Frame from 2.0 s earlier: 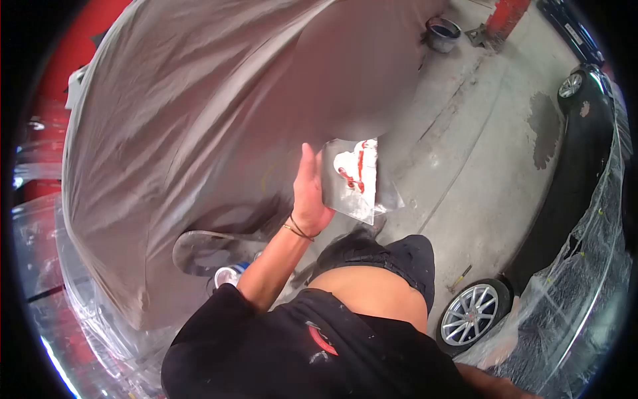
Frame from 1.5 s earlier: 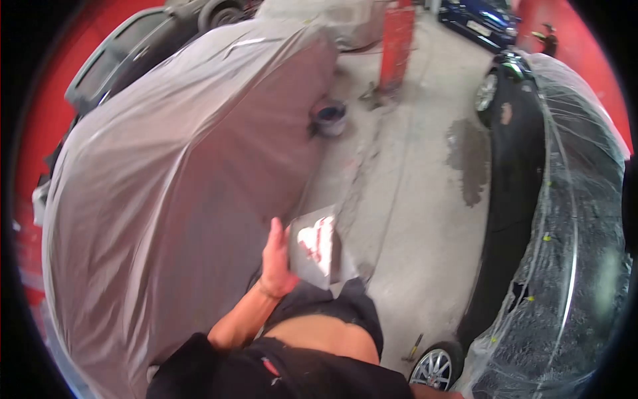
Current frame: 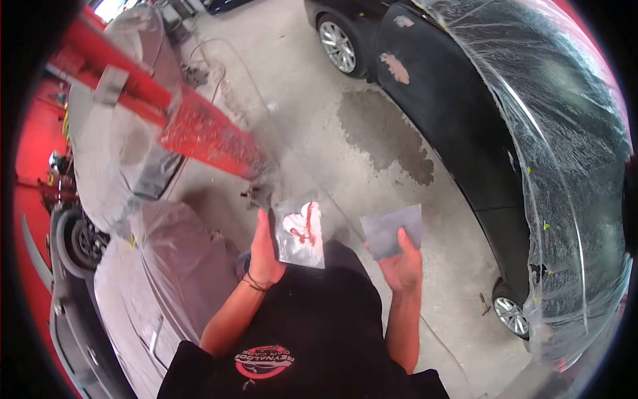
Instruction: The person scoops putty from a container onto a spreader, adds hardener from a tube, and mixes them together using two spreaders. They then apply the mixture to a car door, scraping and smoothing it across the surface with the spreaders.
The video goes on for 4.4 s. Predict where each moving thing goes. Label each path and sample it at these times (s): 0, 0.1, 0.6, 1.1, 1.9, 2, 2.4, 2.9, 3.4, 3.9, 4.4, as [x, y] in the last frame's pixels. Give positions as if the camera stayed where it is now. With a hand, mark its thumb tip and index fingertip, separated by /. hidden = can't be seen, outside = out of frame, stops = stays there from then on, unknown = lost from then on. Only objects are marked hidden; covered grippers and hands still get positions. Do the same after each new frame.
metal spreader with putty and red hardener: [299, 231] [299, 213] [331, 130] [333, 100] [330, 104] [332, 109] [347, 124] [329, 146] [325, 212] [294, 274] [286, 316]
plain metal spreader: [392, 231] [395, 219] [420, 175] [403, 129] [405, 123] [406, 124] [378, 125] [345, 213] [360, 331] [294, 339] [262, 353]
left hand: [259, 207]/[296, 203] [262, 187]/[302, 188] [312, 97]/[343, 114] [322, 73]/[348, 91] [317, 72]/[349, 93] [318, 76]/[347, 97] [342, 92]/[361, 112] [333, 109]/[349, 135] [326, 157]/[354, 195] [294, 226]/[323, 261] [311, 268]/[316, 301]
right hand: [403, 230]/[396, 214] [418, 221]/[398, 201] [454, 196]/[441, 160] [445, 144]/[429, 117] [447, 152]/[431, 103] [438, 155]/[430, 114] [352, 135]/[374, 110] [313, 205]/[336, 188] [359, 366]/[379, 340] [287, 343]/[317, 339] [255, 353]/[272, 348]

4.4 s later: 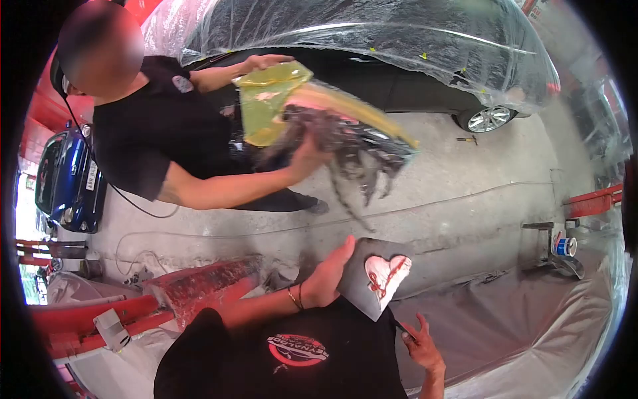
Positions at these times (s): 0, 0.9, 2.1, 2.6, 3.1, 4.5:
metal spreader with putty and red hardener: [375, 275] [330, 253] [303, 233] [284, 222] [302, 243] [200, 188]
plain metal spreader: [407, 330] [438, 274] [325, 249] [303, 258] [302, 257] [214, 186]
left hand: [346, 235]/[375, 247] [295, 219]/[334, 223] [291, 238]/[311, 221] [272, 220]/[282, 205] [287, 230]/[301, 224] [186, 185]/[195, 177]
right hand: [404, 336]/[407, 320] [467, 276]/[452, 258] [319, 265]/[307, 247] [298, 274]/[285, 257] [303, 280]/[293, 257] [222, 200]/[206, 191]

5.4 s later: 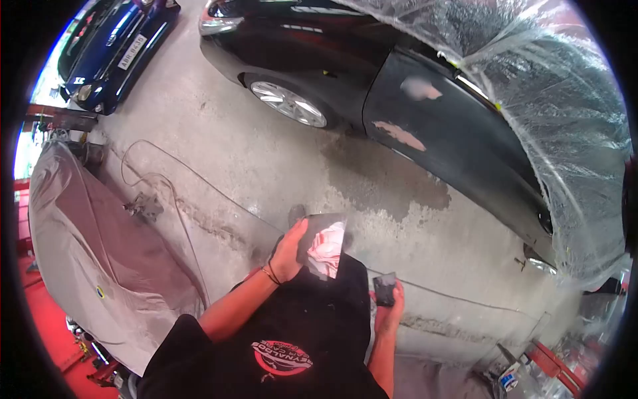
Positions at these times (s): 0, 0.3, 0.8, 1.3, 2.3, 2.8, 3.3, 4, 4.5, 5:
metal spreader with putty and red hardener: [321, 244] [323, 241] [331, 192] [344, 185] [337, 175] [353, 192] [339, 177] [339, 157] [338, 158] [335, 159]
plain metal spreader: [385, 289] [363, 266] [371, 224] [373, 203] [337, 194] [357, 204] [366, 184] [336, 168] [352, 189] [329, 170]
left hand: [305, 221]/[323, 221] [306, 220]/[323, 221] [321, 181]/[334, 183] [335, 173]/[347, 175] [332, 170]/[337, 167] [344, 184]/[355, 185] [333, 167]/[338, 166] [335, 147]/[342, 150] [336, 145]/[344, 151] [330, 157]/[335, 160]
right hand: [396, 291]/[395, 278] [377, 265]/[371, 255] [384, 227]/[379, 218] [375, 204]/[377, 197] [330, 200]/[329, 191] [352, 210]/[354, 199] [361, 194]/[362, 186] [327, 177]/[331, 167] [345, 192]/[350, 184] [323, 173]/[326, 165]

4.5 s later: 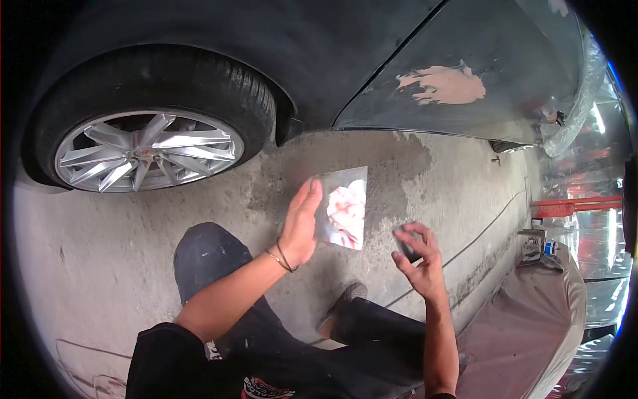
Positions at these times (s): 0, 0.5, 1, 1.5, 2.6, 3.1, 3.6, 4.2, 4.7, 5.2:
metal spreader with putty and red hardener: [340, 206] [346, 215] [302, 201] [307, 214] [376, 232] [373, 226] [343, 227] [350, 144] [281, 247] [291, 217]
plain metal spreader: [408, 243] [355, 249] [349, 239] [380, 227] [394, 260] [429, 244] [377, 220] [378, 258] [346, 261] [321, 247]
left hand: [316, 180]/[338, 181] [337, 221]/[342, 216] [281, 185]/[291, 177] [288, 195]/[297, 187] [353, 207]/[365, 204] [340, 195]/[355, 184] [333, 206]/[344, 191] [342, 122]/[344, 108] [262, 220]/[273, 214] [273, 198]/[283, 192]
right hand: [395, 258]/[396, 236] [343, 266]/[338, 244] [339, 278]/[335, 250] [372, 255]/[373, 234] [383, 293]/[391, 262] [421, 265]/[422, 239] [365, 247]/[362, 219] [361, 293]/[362, 265] [345, 285]/[342, 262] [317, 268]/[315, 245]

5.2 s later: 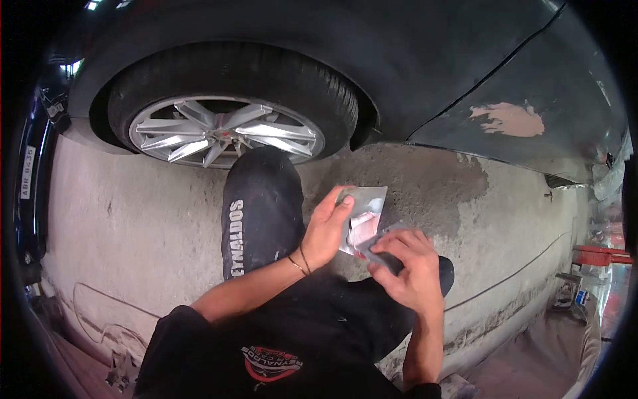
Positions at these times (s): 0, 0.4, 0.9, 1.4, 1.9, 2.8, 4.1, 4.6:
metal spreader with putty and red hardener: [362, 217] [353, 230] [369, 220] [351, 220] [349, 218] [376, 213] [358, 183] [384, 197]
plain metal spreader: [385, 248] [388, 256] [482, 247] [468, 243] [441, 247] [413, 256] [432, 253] [404, 259]
left hand: [350, 198]/[358, 194] [335, 207]/[350, 205] [355, 197]/[364, 190] [334, 199]/[344, 190] [329, 197]/[339, 189] [361, 193]/[369, 186] [328, 167]/[338, 151] [357, 184]/[367, 164]
right hand: [377, 266]/[380, 246] [377, 277]/[380, 255] [453, 264]/[466, 252] [442, 264]/[457, 249] [472, 262]/[458, 235] [408, 299]/[422, 263] [448, 257]/[432, 242] [413, 253]/[399, 249]

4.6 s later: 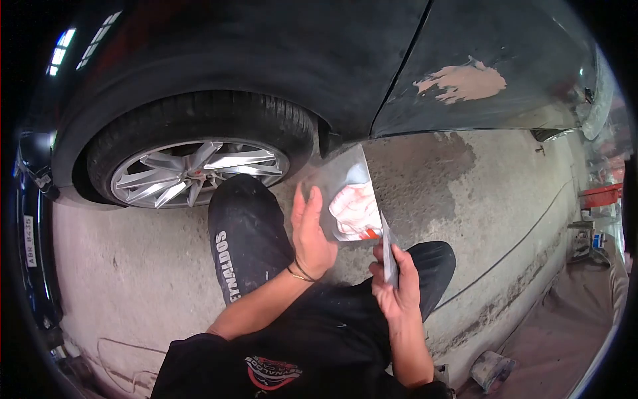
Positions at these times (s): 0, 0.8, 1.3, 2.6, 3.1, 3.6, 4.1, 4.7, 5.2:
metal spreader with putty and red hardener: [344, 198] [365, 218] [386, 175] [313, 238] [318, 230] [321, 229] [343, 231] [348, 210] [319, 243]
plain metal spreader: [388, 253] [383, 221] [386, 243] [348, 256] [342, 249] [343, 259] [378, 244] [359, 262] [365, 256]
left hand: [312, 192]/[320, 170] [357, 202]/[363, 190] [366, 156]/[365, 129] [302, 222]/[310, 213] [309, 216]/[316, 205] [298, 216]/[318, 214] [331, 224]/[342, 213] [338, 199]/[340, 189] [302, 219]/[312, 215]
right hand: [395, 245]/[380, 245] [389, 244]/[368, 220] [395, 267]/[371, 250] [351, 276]/[347, 256] [336, 267]/[338, 249] [340, 288]/[336, 264] [372, 267]/[364, 244] [352, 288]/[341, 267] [359, 273]/[355, 250]

